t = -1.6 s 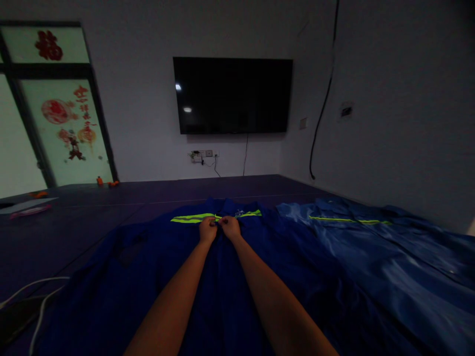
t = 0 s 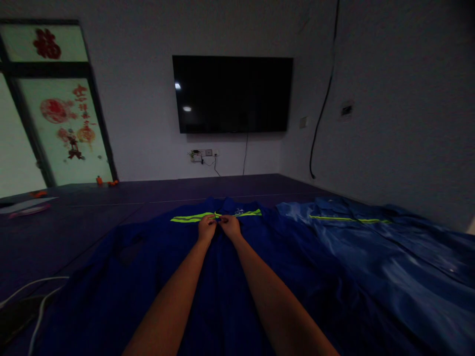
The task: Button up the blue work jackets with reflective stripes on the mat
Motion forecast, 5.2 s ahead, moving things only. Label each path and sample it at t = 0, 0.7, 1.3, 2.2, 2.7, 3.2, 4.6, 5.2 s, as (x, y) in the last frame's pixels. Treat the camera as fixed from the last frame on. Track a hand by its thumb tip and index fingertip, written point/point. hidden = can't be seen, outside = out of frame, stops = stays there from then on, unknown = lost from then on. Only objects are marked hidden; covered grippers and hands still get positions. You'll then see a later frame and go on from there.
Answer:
left hand: (215, 224)/(216, 216) (216, 227)/(214, 212) (216, 235)/(218, 222) (215, 245)/(221, 245) (212, 245)/(220, 244) (215, 244)/(220, 243) (212, 240)/(218, 237) (212, 242)/(217, 236)
right hand: (221, 223)/(218, 218) (224, 224)/(217, 216) (220, 238)/(221, 227) (217, 238)/(221, 243) (218, 244)/(220, 245) (221, 243)/(220, 244) (215, 239)/(218, 241) (215, 241)/(219, 243)

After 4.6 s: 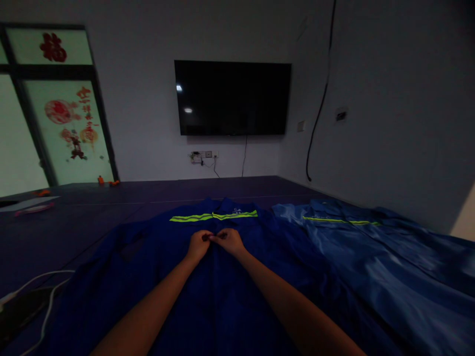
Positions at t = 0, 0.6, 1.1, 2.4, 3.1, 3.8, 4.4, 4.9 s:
right hand: (212, 238)/(215, 240) (213, 240)/(216, 242) (222, 231)/(219, 236) (217, 241)/(215, 240) stops

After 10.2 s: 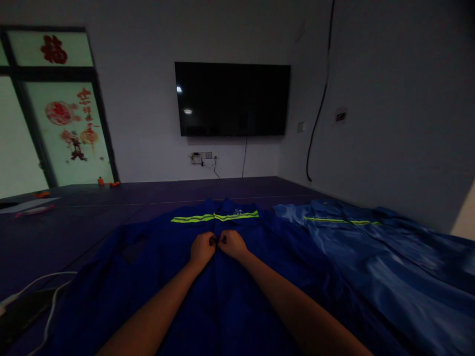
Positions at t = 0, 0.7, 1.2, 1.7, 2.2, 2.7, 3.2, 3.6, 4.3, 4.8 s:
dark blue work jacket with reflective stripes: (217, 276) (217, 276) (217, 276) (217, 276) (217, 277) (218, 277) (217, 276) (217, 278) (218, 288) (219, 292)
left hand: (212, 244)/(218, 242) (212, 244)/(218, 241) (213, 244)/(218, 241) (214, 244)/(218, 241) (213, 244)/(219, 240) (214, 245)/(219, 240) (213, 244)/(218, 241) (214, 244)/(219, 242) (211, 255)/(219, 244) (214, 279)/(220, 265)
right hand: (221, 244)/(220, 245) (221, 245)/(220, 245) (221, 243)/(219, 242) (221, 241)/(218, 240) (222, 240)/(219, 240) (220, 242)/(218, 242) (219, 242)/(218, 242) (220, 240)/(219, 242) (220, 254)/(216, 248) (223, 268)/(220, 263)

